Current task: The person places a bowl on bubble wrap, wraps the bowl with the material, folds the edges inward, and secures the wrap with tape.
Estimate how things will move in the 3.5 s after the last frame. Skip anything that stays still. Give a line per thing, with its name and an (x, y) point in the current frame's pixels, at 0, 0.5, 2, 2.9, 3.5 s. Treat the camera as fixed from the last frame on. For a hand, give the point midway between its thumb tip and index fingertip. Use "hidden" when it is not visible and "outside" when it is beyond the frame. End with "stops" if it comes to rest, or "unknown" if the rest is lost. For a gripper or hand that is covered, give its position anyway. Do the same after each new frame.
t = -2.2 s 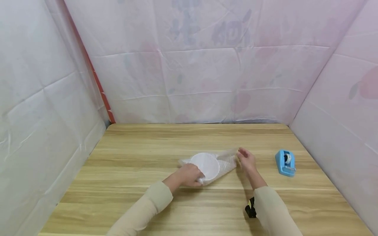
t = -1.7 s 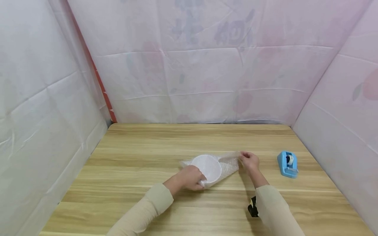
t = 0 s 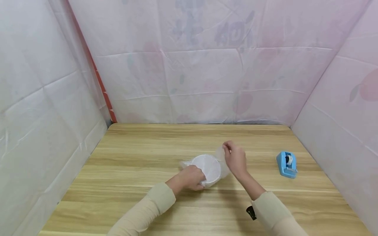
left hand: (206, 188) (207, 187) (210, 183) (213, 182) (210, 186)
right hand: (231, 147) (214, 160) (212, 170) (225, 173) (223, 174)

